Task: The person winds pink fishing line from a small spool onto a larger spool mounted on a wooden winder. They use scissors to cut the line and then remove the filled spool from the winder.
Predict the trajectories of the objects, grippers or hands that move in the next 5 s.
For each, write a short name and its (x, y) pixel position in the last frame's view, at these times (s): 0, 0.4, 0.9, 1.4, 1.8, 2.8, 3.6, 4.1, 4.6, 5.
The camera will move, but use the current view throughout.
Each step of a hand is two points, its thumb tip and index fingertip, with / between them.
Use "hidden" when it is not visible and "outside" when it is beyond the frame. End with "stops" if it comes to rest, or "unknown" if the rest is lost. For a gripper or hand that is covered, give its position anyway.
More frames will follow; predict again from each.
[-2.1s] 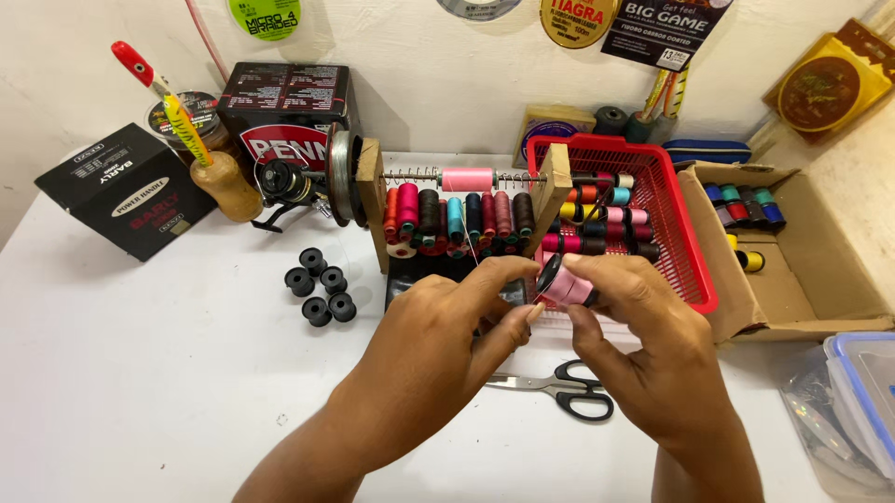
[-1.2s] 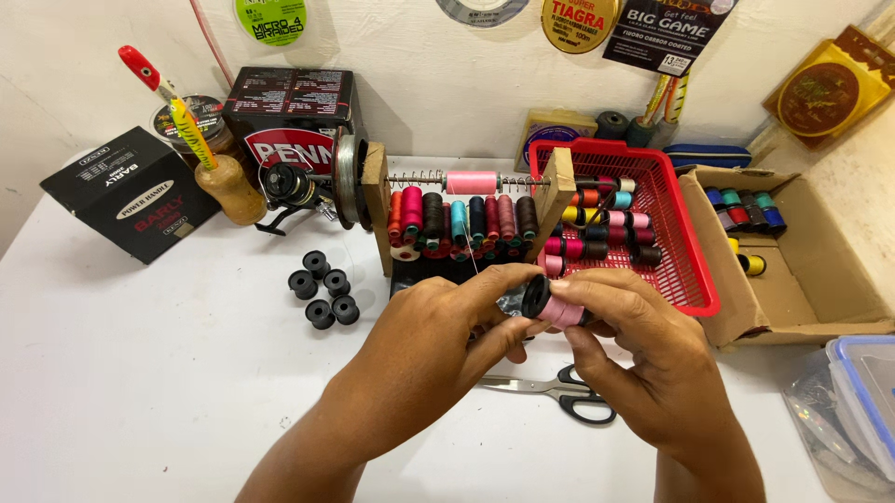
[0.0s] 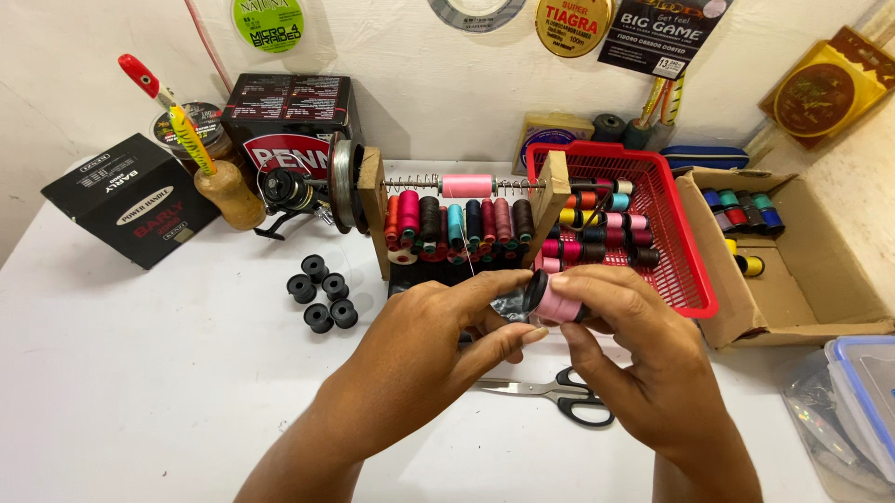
small black spool of pink line: (557, 298) (559, 294) (592, 278) (589, 282) (568, 308) (587, 273) (566, 308) (537, 356) (586, 271) (587, 268)
left hand: (539, 335)/(534, 275) (530, 333)/(539, 268) (523, 322)/(519, 321) (526, 323)/(522, 322) (518, 305)/(514, 307) (512, 329)/(509, 327) (509, 314)/(514, 313) (479, 275)/(480, 267) (503, 332)/(500, 330) (507, 336)/(499, 339)
right hand: (572, 328)/(557, 285) (578, 325)/(559, 288) (602, 313)/(618, 266) (609, 311)/(614, 268) (592, 339)/(590, 290) (594, 304)/(608, 266) (587, 341)/(593, 294) (550, 379)/(542, 353) (592, 299)/(602, 266) (593, 301)/(610, 260)

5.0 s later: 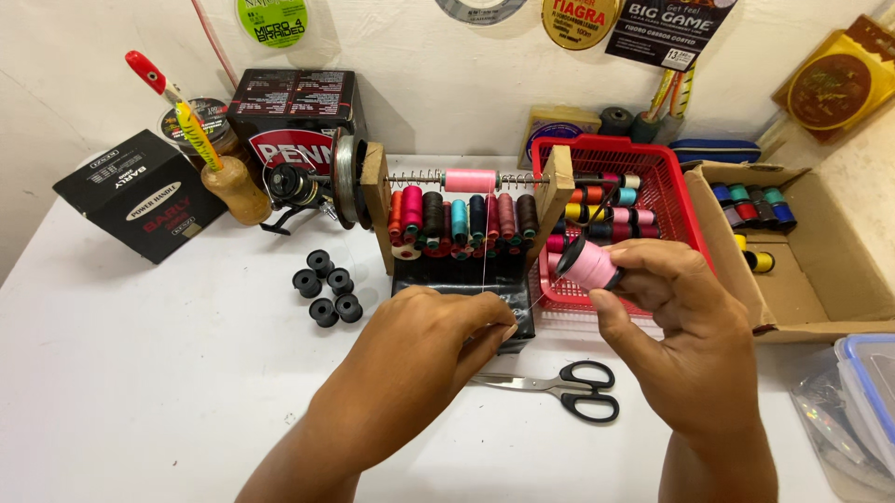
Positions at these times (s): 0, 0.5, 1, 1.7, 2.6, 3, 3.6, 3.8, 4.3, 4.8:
small black spool of pink line: (590, 264) (571, 302) (537, 381) (590, 277) (595, 282) (575, 310) (555, 303) (575, 280) (600, 275) (588, 290)
left hand: (508, 332)/(501, 335) (508, 313)/(504, 314) (499, 278)/(500, 278) (520, 336)/(521, 331) (523, 329)/(517, 333) (517, 316)/(517, 316) (509, 311)/(509, 310) (518, 330)/(518, 328) (521, 331)/(519, 333) (524, 325)/(520, 333)
right hand: (596, 298)/(614, 257) (591, 338)/(599, 288) (557, 405)/(547, 365) (594, 306)/(603, 272) (611, 316)/(626, 269) (598, 343)/(603, 294) (562, 334)/(561, 298) (583, 311)/(588, 276) (607, 313)/(627, 266) (606, 324)/(619, 277)

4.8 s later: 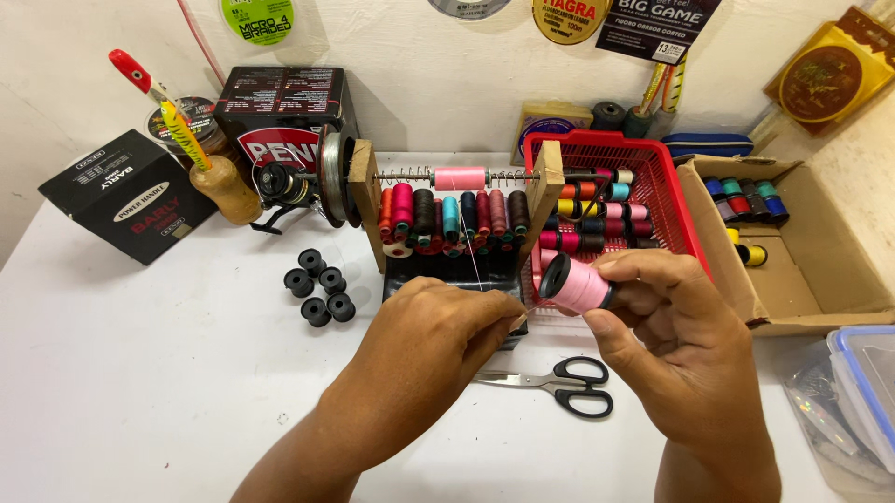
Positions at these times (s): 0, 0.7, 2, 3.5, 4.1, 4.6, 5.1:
small black spool of pink line: (578, 285) (569, 315) (566, 267) (504, 302) (491, 324) (477, 333) (473, 352)
left hand: (514, 321)/(510, 330) (508, 314)/(509, 310) (519, 317)/(517, 319) (466, 344)/(473, 357) (457, 337)/(460, 350) stops
right hand: (596, 319)/(608, 272) (592, 347)/(596, 297) (572, 303)/(590, 261) (499, 323)/(491, 279) (492, 332)/(493, 313) (487, 339)/(496, 336) (486, 355)/(489, 349)

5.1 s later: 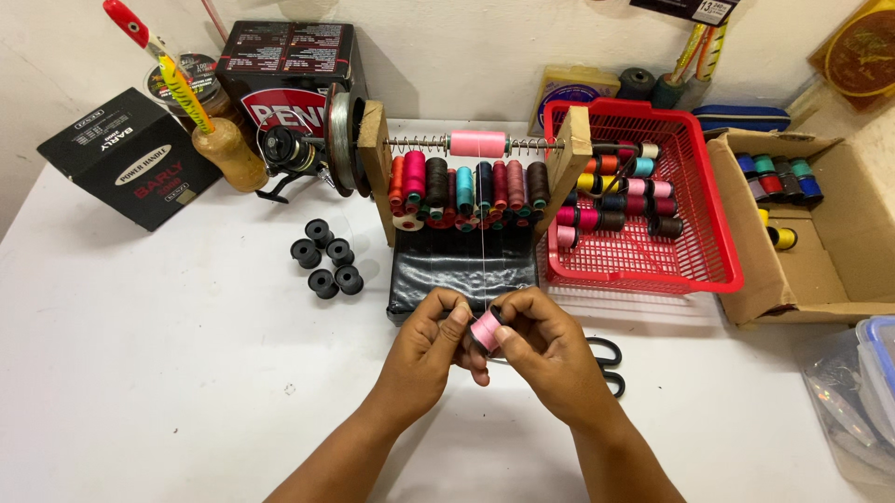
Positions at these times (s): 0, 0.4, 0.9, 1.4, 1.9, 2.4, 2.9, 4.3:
left hand: (466, 310)/(468, 324) (471, 313)/(473, 330) (487, 319)/(479, 339) (472, 321)/(477, 320) (486, 295)/(490, 310) (488, 252)/(491, 271) (478, 233)/(485, 250) (469, 224)/(478, 239)
right hand: (501, 334)/(504, 327) (506, 330)/(510, 325) (501, 333)/(507, 328) (500, 338)/(503, 331) (490, 339)/(495, 339) (488, 341)/(496, 338) (505, 325)/(507, 309) (489, 333)/(483, 314)

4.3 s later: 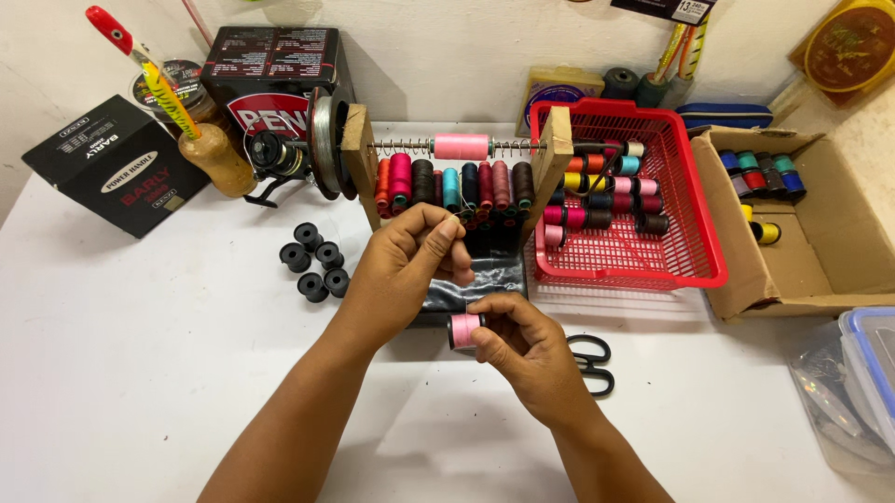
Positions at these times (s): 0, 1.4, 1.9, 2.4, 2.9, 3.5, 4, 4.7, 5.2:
small black spool of pink line: (467, 331) (438, 393) (437, 390) (424, 398) (432, 408) (422, 421) (429, 384) (440, 391) (444, 372)
black-handled scissors: (550, 361) (549, 363) (552, 367) (565, 400) (485, 401) (492, 377) (502, 369) stops
left hand: (452, 225)/(462, 240) (442, 414)/(435, 377) (439, 411)/(438, 366) (423, 416)/(425, 371) (431, 425)/(431, 378) (421, 443)/(423, 393) (436, 407)/(424, 369) (440, 404)/(432, 380) (440, 404)/(414, 356)
right hand: (475, 333)/(470, 314) (598, 410)/(566, 360) (601, 403)/(574, 360) (601, 434)/(579, 388) (525, 470)/(478, 422) (514, 417)/(492, 378) (525, 390)/(514, 363) (438, 432)/(451, 377) (441, 402)/(455, 354)

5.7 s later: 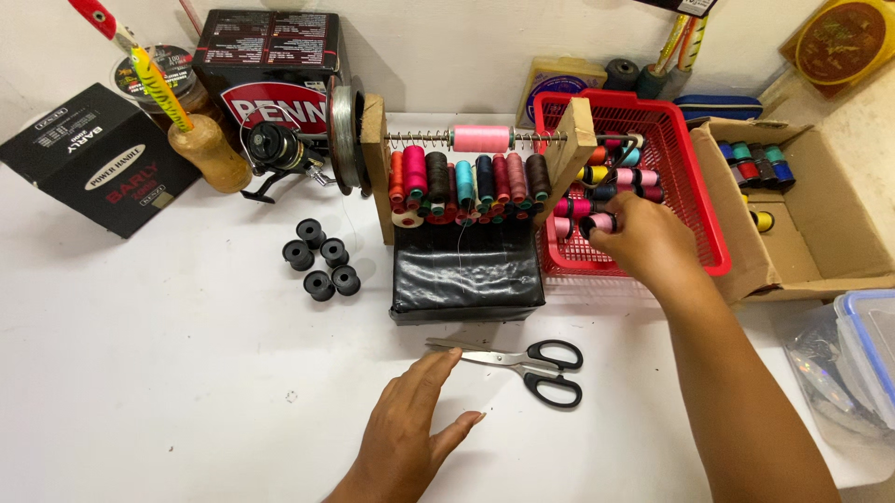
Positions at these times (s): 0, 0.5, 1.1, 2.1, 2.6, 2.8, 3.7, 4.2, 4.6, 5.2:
large black spool of clear line: (350, 137) (350, 137) (350, 137) (231, 156) (309, 201) (342, 207) (364, 229) (367, 236) (372, 259) (372, 259)
left hand: (476, 414)/(456, 352) (483, 424)/(464, 364) (330, 214)/(305, 186) (220, 189)/(202, 194) (292, 214)/(277, 217) (340, 219)/(316, 222) (371, 231)/(340, 225) (373, 233)/(341, 219) (306, 131)/(278, 115) (341, 126)/(322, 108)
right hand: (596, 233)/(606, 223) (576, 231)/(596, 221) (766, 158)/(761, 158) outside/(854, 231) outside/(833, 270) outside/(877, 241) outside/(883, 240) outside/(877, 234) outside/(861, 240) (379, 358)/(365, 307)

